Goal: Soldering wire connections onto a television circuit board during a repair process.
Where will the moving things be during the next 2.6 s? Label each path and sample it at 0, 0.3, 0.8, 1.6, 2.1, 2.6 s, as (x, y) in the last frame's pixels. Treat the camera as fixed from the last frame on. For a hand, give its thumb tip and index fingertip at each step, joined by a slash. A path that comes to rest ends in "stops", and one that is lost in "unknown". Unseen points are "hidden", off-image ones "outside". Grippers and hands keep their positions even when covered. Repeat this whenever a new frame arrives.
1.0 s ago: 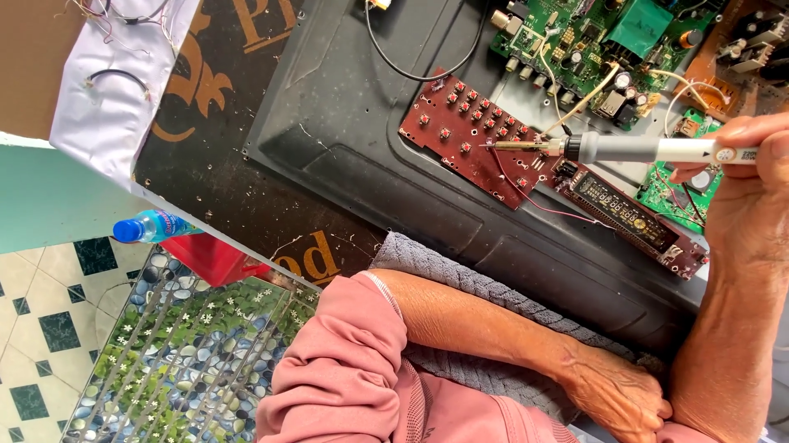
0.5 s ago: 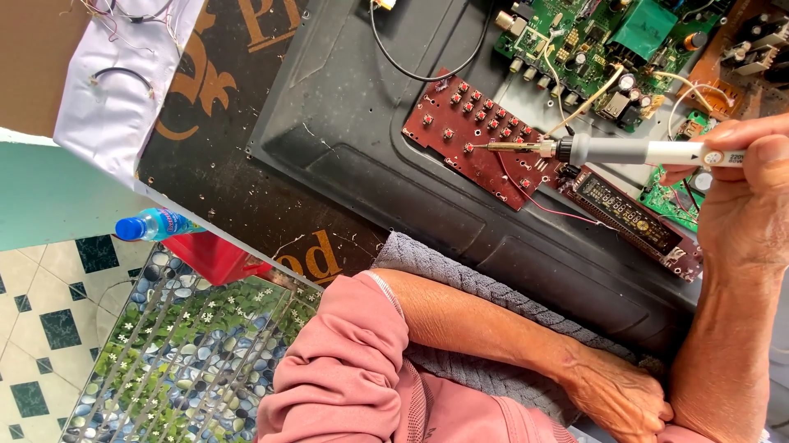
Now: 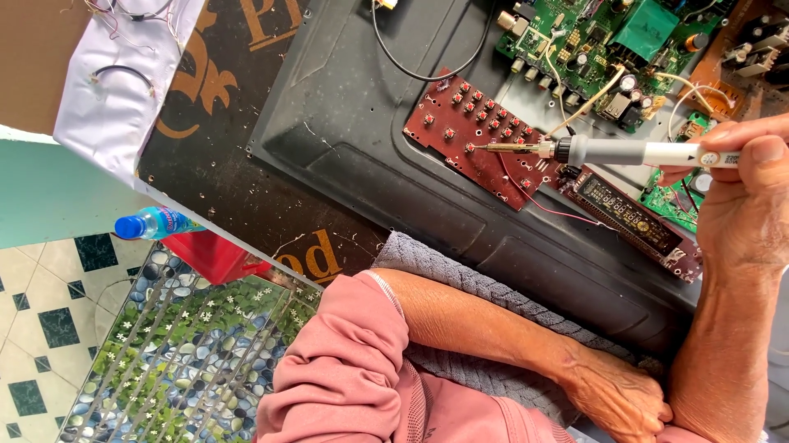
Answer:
white and grey soldering iron: (620, 151) (620, 152) (649, 135) (659, 140) (656, 140) (671, 145)
right hand: (760, 137)/(713, 146) (756, 138)/(710, 141) (788, 134)/(742, 129) outside/(758, 130) outside/(756, 135) outside/(771, 128)

